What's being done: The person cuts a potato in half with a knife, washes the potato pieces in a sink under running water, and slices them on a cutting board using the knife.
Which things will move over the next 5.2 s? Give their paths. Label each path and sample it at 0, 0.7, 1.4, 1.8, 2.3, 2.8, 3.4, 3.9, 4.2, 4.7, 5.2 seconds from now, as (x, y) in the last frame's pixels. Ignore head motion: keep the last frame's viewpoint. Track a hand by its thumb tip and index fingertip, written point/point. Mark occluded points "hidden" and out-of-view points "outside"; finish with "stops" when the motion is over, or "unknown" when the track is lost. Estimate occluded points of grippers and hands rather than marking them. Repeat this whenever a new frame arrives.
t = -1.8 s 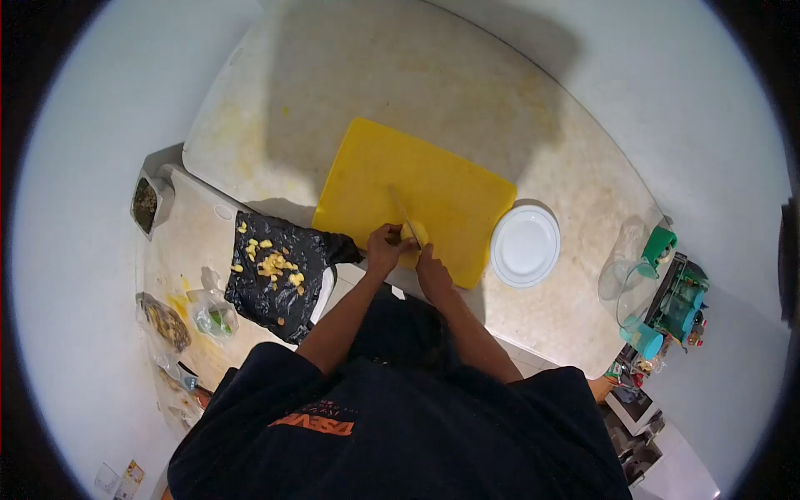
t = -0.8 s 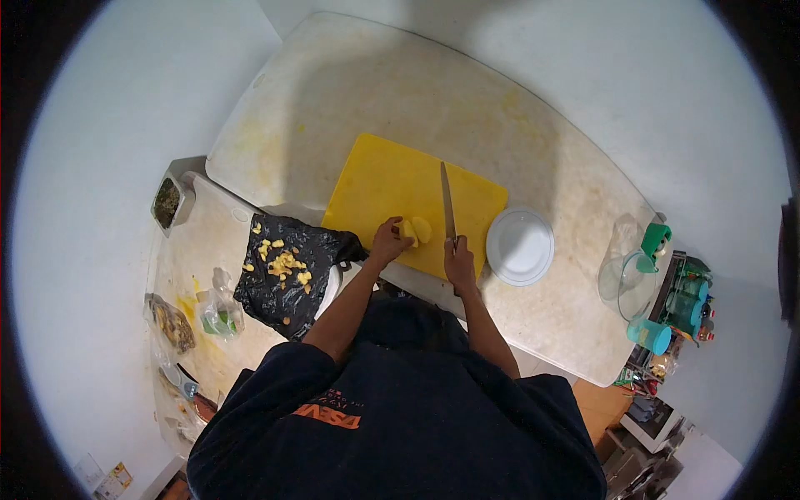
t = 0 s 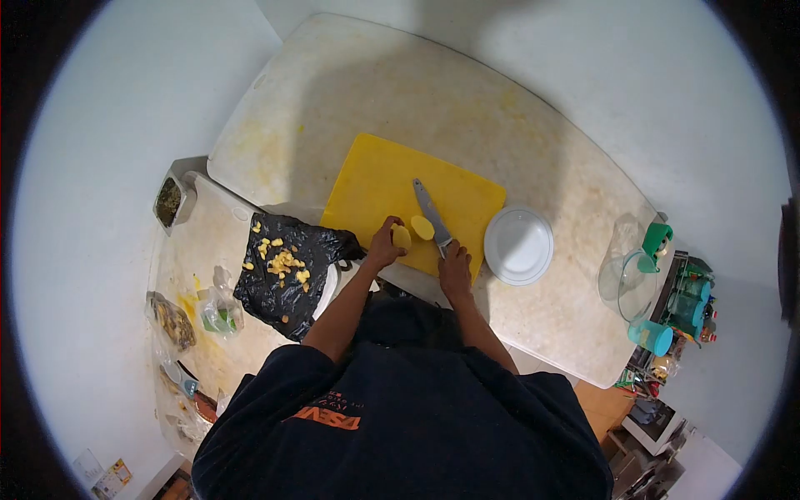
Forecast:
large steel kitchen knife: (434, 221) (437, 224) (444, 238) stops
peeled potato half: (400, 236) (399, 228) (421, 231) (437, 256) (531, 345) (586, 396) (634, 406) (653, 412) (655, 425) (660, 440) (668, 435)
peeled potato half: (422, 227) (422, 227) hidden hidden (514, 343) (572, 390) (624, 404) (643, 410) (648, 422) (654, 436) (663, 433)
left hand: (408, 253)/(401, 225) (405, 245)/(399, 218) (416, 244)/(428, 226) (442, 271)/(446, 250) (530, 363)/(542, 341) (596, 386)/(594, 385) (643, 401)/(640, 403) (658, 407)/(655, 410) (661, 422)/(658, 424) (664, 436)/(663, 436) (672, 433)/(670, 434)
right hand: (444, 261)/(456, 242) (450, 264)/(461, 247) (463, 280)/(478, 268) (468, 288)/(474, 283) (544, 350)/(536, 337) (597, 405)/(594, 392) (640, 414)/(636, 405) (659, 416)/(656, 409) (661, 426)/(657, 421) (664, 445)/(662, 439) (670, 442)/(669, 436)

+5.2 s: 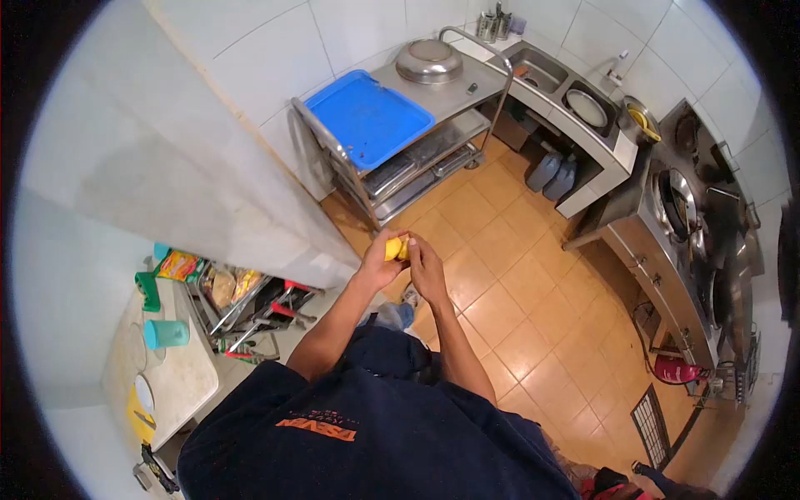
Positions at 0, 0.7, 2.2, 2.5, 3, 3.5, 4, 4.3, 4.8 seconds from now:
peeled potato half: (392, 247) (509, 112) (607, 75) hidden hidden hidden hidden hidden hidden
peeled potato half: (404, 251) (518, 119) (612, 81) hidden hidden hidden hidden hidden hidden
left hand: (396, 229)/(407, 231) (520, 111)/(515, 110) (609, 72)/(611, 77) (612, 76)/(611, 80) (602, 78)/(603, 82) stops
right hand: (414, 241)/(412, 233) (529, 110)/(526, 113) (621, 81)/(618, 84) (614, 77)/(610, 77) (609, 70)/(607, 72) (609, 73)/(606, 73) (609, 72)/(606, 72) (602, 78)/(600, 79) (606, 79)/(603, 84)

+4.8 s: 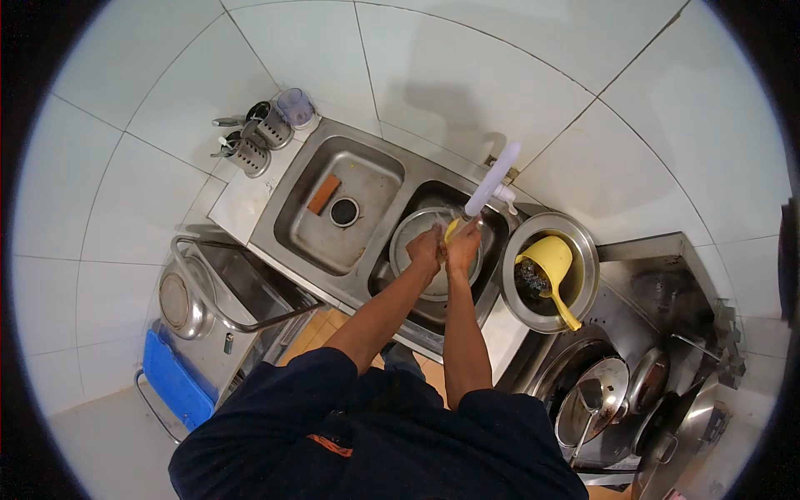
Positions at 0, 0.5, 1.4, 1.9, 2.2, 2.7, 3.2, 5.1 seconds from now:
peeled potato half: hidden hidden (442, 227) (413, 238) hidden hidden hidden hidden
peeled potato half: hidden hidden (454, 240) (443, 258) (430, 242) (401, 206) hidden hidden
left hand: (437, 220)/(440, 232) (439, 220)/(444, 221) (434, 203)/(455, 222) (410, 222)/(418, 225) (428, 244)/(421, 248) (392, 215)/(384, 195) (365, 257)/(359, 240) (294, 302)/(294, 283)
right hand: (459, 216)/(455, 224) (453, 213)/(459, 218) (510, 202)/(499, 205) (450, 242)/(446, 237) (430, 235)/(416, 236) (386, 203)/(388, 190) (400, 251)/(403, 238) (358, 268)/(358, 254)

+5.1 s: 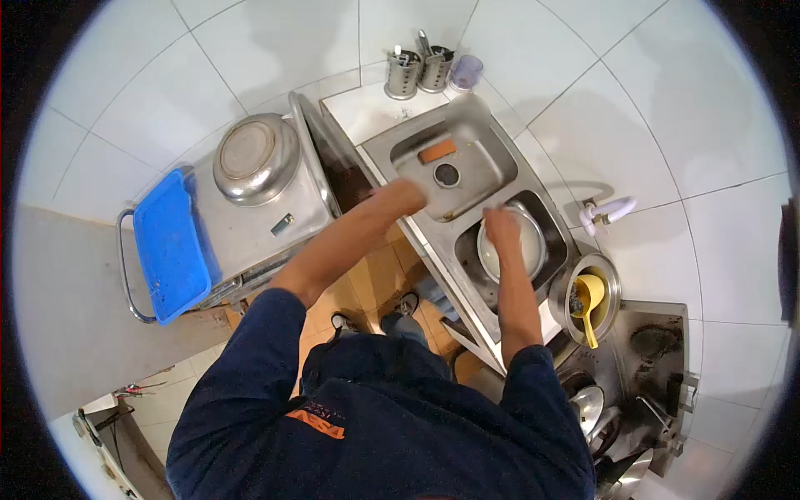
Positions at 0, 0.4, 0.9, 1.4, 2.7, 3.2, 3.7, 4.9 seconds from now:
peeled potato half: hidden (406, 217) (207, 281) (165, 358) (108, 433) (96, 436) (85, 428) (78, 398)
peeled potato half: hidden (440, 198) (232, 267) hidden (107, 424) (94, 423) (83, 413) (75, 385)
left hand: (437, 212)/(438, 197) (410, 233)/(413, 187) (208, 279)/(203, 264) (170, 359)/(159, 348) (104, 432)/(105, 430) (96, 438)/(94, 434) (84, 429)/(85, 426) (77, 398)/(79, 399)
right hand: (489, 219)/(493, 208) (412, 207)/(414, 192) (203, 262)/(206, 262) (153, 346)/(158, 346) (98, 423)/(100, 425) (89, 424)/(89, 424) (79, 415)/(80, 412) (74, 393)/(70, 386)

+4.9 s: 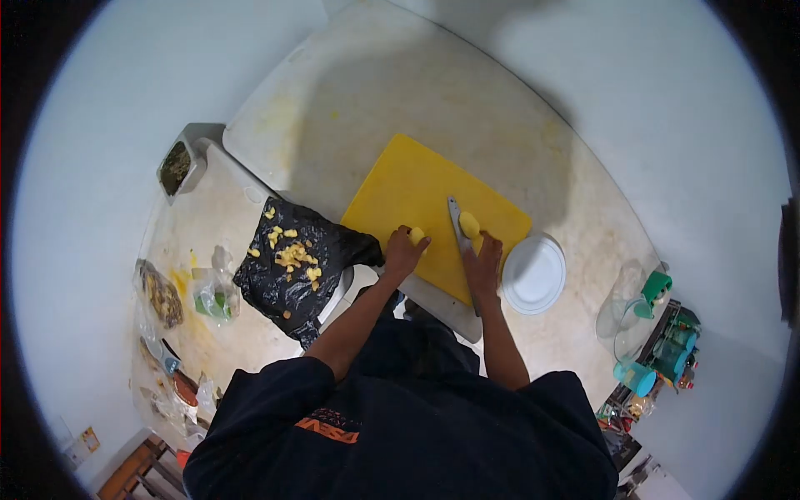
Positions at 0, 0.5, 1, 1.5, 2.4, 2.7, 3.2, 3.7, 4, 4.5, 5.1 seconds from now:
large steel kitchen knife: (462, 240) (463, 245) (449, 266) (428, 254) (428, 252) (426, 251) stops
left hand: (428, 240)/(409, 232) (416, 247)/(409, 232) (424, 245)/(417, 230) (422, 244)/(418, 234) (417, 239)/(413, 235) (417, 239)/(413, 236) (419, 229)/(397, 221) (419, 233)/(394, 223) (419, 233)/(397, 226) (419, 231)/(401, 234) (419, 232)/(400, 234)
right hand: (468, 251)/(483, 229) (466, 279)/(471, 258) (449, 278)/(453, 263) (438, 282)/(445, 264) (434, 275)/(441, 272) (433, 275)/(440, 271) (432, 276)/(438, 270) (429, 275)/(436, 264) stops

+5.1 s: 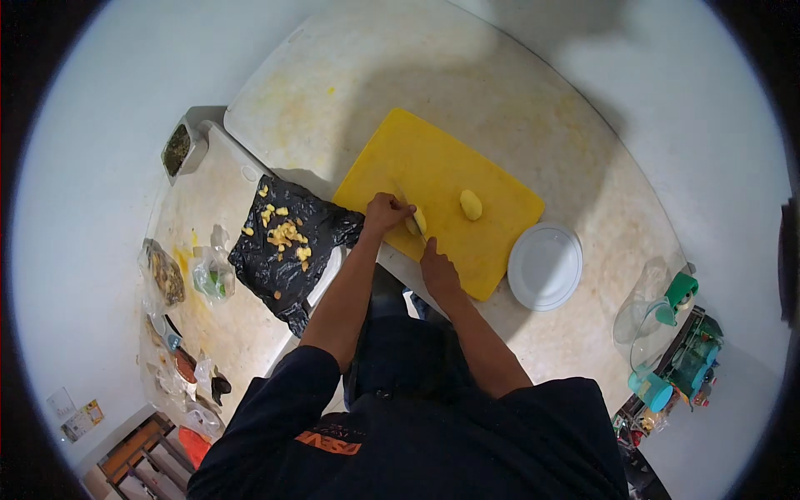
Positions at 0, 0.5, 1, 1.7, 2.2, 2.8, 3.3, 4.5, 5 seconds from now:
large steel kitchen knife: (419, 230) (419, 228) (420, 229) (423, 228) (422, 231) (433, 239) (437, 239) (443, 222) (457, 233)
peeled potato half: (416, 221) (416, 222) (414, 219) (411, 220) (408, 223) (416, 226) (419, 223) (383, 194) (419, 216)
left hand: (414, 211)/(395, 213) (415, 213)/(396, 213) (416, 225)/(399, 211) (416, 225)/(400, 211) (409, 226)/(399, 210) (403, 228)/(398, 210) (415, 217)/(425, 217) (394, 195)/(384, 188) (409, 233)/(416, 214)
right hand: (427, 260)/(435, 243) (426, 258)/(435, 248) (427, 257)/(434, 249) (428, 253)/(436, 247) (429, 250)/(436, 251) (444, 249)/(439, 260) (448, 249)/(440, 263) (451, 233)/(449, 244) (460, 248)/(460, 258)

